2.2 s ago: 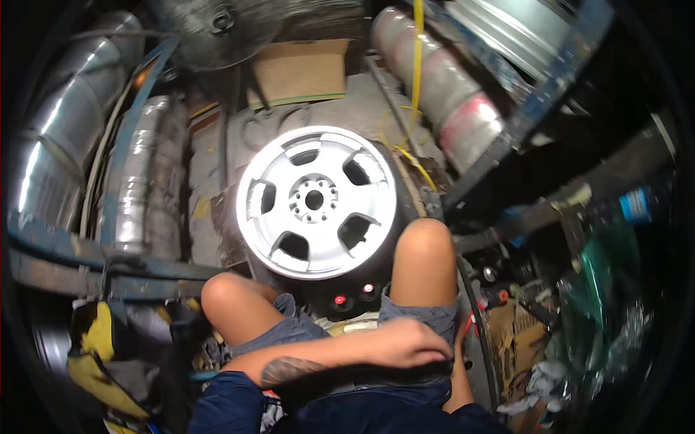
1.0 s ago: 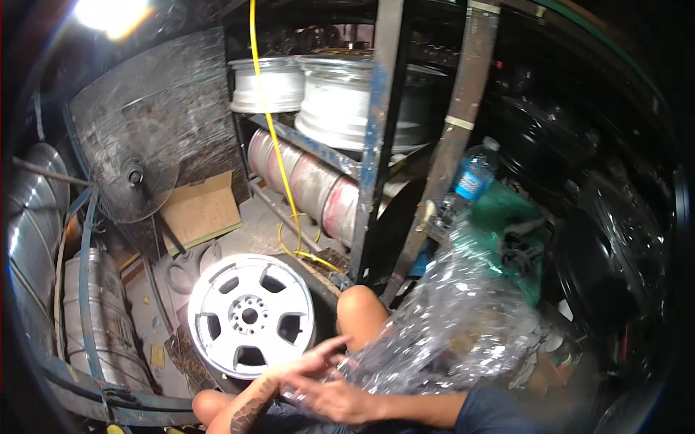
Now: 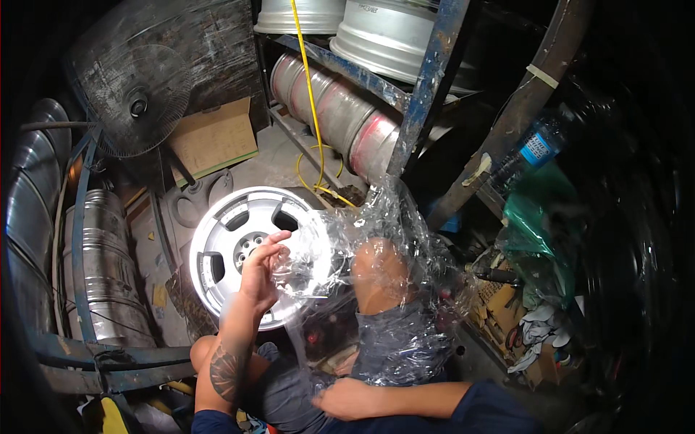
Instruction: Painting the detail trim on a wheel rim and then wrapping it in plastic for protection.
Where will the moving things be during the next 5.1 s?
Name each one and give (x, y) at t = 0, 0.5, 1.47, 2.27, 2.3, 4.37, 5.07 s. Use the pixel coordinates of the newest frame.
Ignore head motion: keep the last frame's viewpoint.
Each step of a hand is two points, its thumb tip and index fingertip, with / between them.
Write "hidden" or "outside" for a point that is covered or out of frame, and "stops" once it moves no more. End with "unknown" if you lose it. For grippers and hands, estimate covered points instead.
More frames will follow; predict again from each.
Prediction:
clear plastic bag: (375, 288) (368, 288) (343, 290) (269, 258) (268, 270) (279, 267) (271, 262)
left hand: (277, 245)/(286, 233) (314, 287)/(315, 283) (259, 263)/(274, 264) (195, 268)/(195, 267) (203, 281)/(203, 281) (248, 356)/(261, 351) (316, 337)/(313, 335)
right hand: (323, 407)/(303, 394) (425, 268)/(426, 266) (395, 246)/(390, 239) (294, 209)/(294, 206) (300, 217)/(300, 217) (355, 247)/(347, 248) (288, 342)/(306, 338)

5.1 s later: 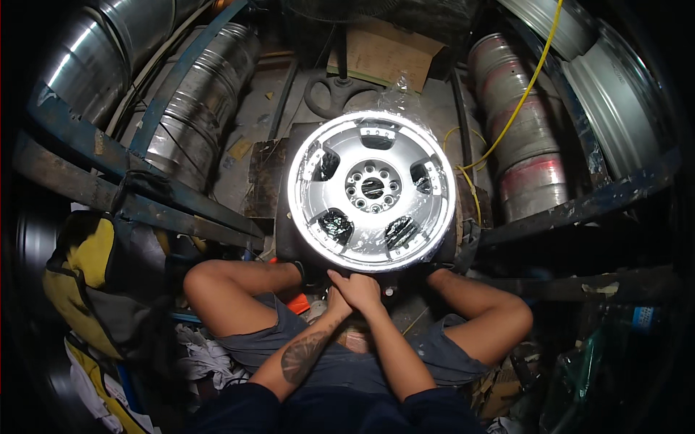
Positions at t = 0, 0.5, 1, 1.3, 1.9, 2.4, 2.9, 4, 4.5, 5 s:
clear plastic bag: (371, 195) (368, 195) (357, 187) (363, 189) (359, 191) (361, 177) (364, 177) (365, 185) stops
left hand: (353, 289)/(351, 284) (343, 276)/(350, 282) (354, 277)/(359, 280) (366, 278)/(368, 279) (361, 277)/(361, 278) (343, 269)/(343, 268) (335, 256)/(337, 261) (359, 266)/(360, 268) (356, 262)/(356, 263) (363, 272)/(363, 279)
right hand: (330, 277)/(345, 284) (347, 283)/(346, 296) (377, 271)/(371, 271) (359, 287)/(354, 291) (351, 291)/(352, 284) (345, 272)/(336, 280) (347, 275)/(350, 269) (367, 276)/(370, 271) (374, 269)/(369, 267) (368, 277)/(370, 279)

